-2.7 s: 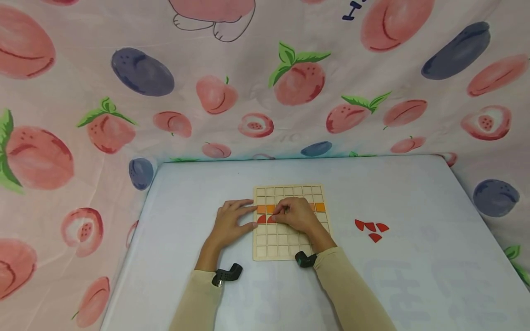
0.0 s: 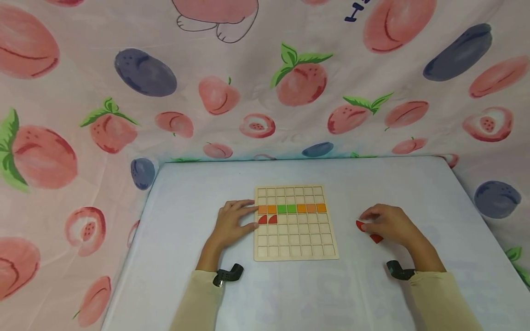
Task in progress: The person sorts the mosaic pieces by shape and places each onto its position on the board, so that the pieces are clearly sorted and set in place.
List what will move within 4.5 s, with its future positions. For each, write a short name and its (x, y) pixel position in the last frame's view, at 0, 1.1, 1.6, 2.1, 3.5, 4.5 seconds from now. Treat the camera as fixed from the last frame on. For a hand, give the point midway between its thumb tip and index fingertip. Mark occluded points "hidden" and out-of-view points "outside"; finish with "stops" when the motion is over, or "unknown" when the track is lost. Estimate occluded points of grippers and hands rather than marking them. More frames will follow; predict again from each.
red quarter-circle mosaic piece: (360, 225) (359, 224) (361, 225) (360, 225) (322, 210) (288, 214)
right hand: (362, 223) (362, 225) (362, 226) (363, 225) (323, 211) (291, 213)

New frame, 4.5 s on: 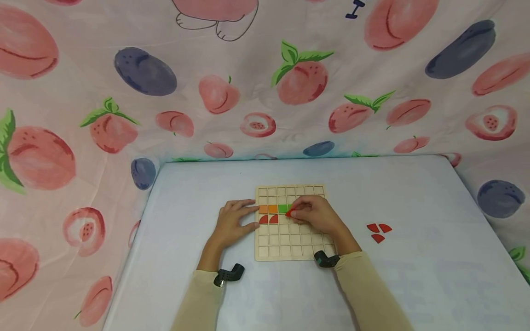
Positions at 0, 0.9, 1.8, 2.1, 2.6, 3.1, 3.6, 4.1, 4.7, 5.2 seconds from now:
right hand: (292, 212) (286, 213) (286, 215) (286, 216) (287, 216) (287, 217) (287, 217) (288, 217) (308, 216) (351, 213)

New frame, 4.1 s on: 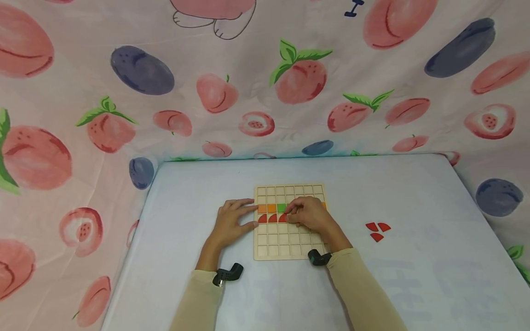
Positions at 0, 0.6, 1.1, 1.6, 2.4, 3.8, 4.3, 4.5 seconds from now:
red quarter-circle mosaic piece: (383, 226) (383, 226) (383, 226) (383, 226) (383, 225) (366, 213) (350, 212) (343, 213)
right hand: (287, 217) (307, 215) (350, 212) (379, 223) (383, 227) (365, 214) (348, 214) (341, 213)

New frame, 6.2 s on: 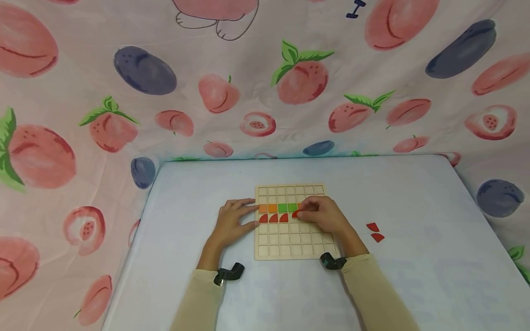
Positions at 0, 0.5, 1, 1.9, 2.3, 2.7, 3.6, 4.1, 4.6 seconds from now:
right hand: (299, 212) (299, 212) (298, 215) (298, 216) (298, 215) (297, 216) (299, 214) (318, 212) (349, 210)

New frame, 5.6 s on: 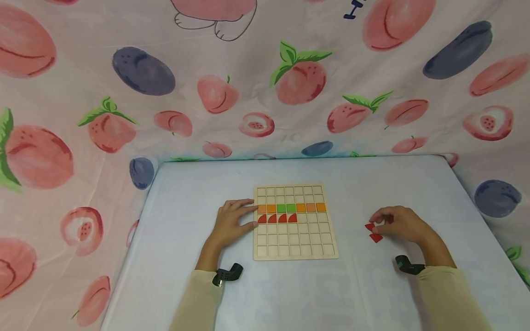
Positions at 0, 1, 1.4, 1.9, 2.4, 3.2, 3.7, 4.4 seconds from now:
red quarter-circle mosaic piece: (370, 226) (369, 224) (368, 215) (356, 216) (342, 216) (322, 214) (308, 214) (301, 217)
right hand: (371, 226) (370, 224) (364, 216) (356, 216) (344, 216) (323, 213) (310, 213) (304, 213)

